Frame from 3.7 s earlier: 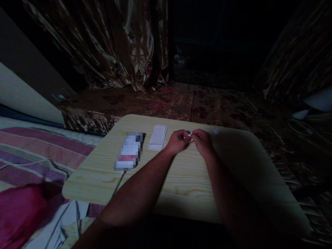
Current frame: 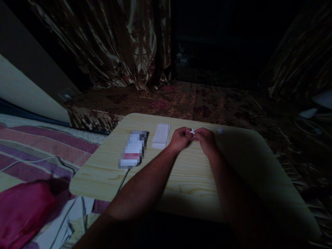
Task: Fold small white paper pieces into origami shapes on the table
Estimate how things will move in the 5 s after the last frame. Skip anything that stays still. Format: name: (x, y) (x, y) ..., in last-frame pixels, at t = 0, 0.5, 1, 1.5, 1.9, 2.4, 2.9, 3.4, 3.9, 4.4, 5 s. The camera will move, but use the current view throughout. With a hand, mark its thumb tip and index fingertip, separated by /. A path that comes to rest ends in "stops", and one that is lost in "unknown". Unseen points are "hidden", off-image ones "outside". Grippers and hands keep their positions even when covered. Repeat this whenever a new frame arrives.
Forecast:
left hand: (194, 135)/(191, 136) (193, 133)/(190, 134) (194, 133)/(191, 134) (191, 131)/(190, 133) (191, 132)/(189, 134) (192, 132)/(190, 130) (192, 131)/(189, 132) (188, 128)/(187, 126) (187, 129)/(184, 127) (188, 128)/(187, 126) (193, 132)/(191, 131)

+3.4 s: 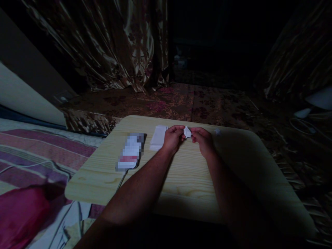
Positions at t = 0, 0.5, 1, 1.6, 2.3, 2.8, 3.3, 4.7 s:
small white origami star: (187, 132) (188, 128) (189, 131) (190, 135) (186, 131) (187, 130) (193, 128) (228, 131)
left hand: (185, 130)/(184, 127) (185, 130)/(182, 128) (186, 129)/(184, 128) (190, 134)/(189, 132) (186, 130)/(183, 127) (187, 132)/(183, 128) (189, 134)/(187, 130) (194, 139)/(195, 137)
right hand: (193, 133)/(191, 130) (192, 133)/(193, 133) (193, 132)/(194, 133) (193, 132)/(194, 133) (191, 134)/(194, 132) (189, 136)/(191, 130) (195, 133)/(197, 130) (226, 134)/(232, 134)

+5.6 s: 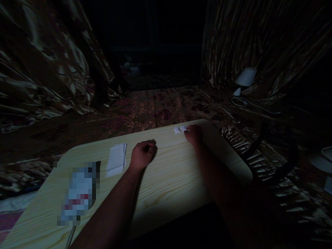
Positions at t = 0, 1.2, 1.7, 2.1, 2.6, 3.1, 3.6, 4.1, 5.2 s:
white rectangular paper slip: (116, 157) (116, 157) (116, 157) (116, 157) (116, 157) hidden hidden hidden (145, 147)
left hand: (153, 147)/(153, 145) (153, 147)/(153, 145) (153, 148)/(153, 146) (153, 148)/(155, 147) (137, 150)/(138, 148) (120, 151)/(114, 150) (120, 151)/(114, 151) (115, 151)/(113, 152) (135, 144)/(136, 140)
right hand: (186, 131)/(187, 129) (188, 129)/(187, 129) (187, 130)/(188, 129) (187, 131)/(186, 129) (161, 145)/(161, 144) (161, 149)/(161, 149) (161, 149)/(160, 149) (161, 149)/(160, 149) (151, 143)/(153, 147)

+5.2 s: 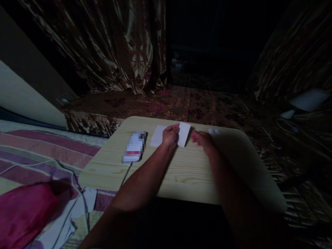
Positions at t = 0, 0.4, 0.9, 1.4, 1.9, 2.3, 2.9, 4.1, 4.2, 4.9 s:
white rectangular paper slip: (183, 134) (187, 140) (188, 141) (189, 140) (189, 139) (189, 139) (189, 141) (187, 138) (187, 137) (185, 135)
left hand: (181, 128)/(180, 126) (186, 133)/(185, 131) (188, 133)/(183, 135) (185, 133)/(184, 131) (182, 131)/(184, 128) (181, 132)/(183, 129) (181, 132)/(182, 131) (186, 134)/(186, 129) stops

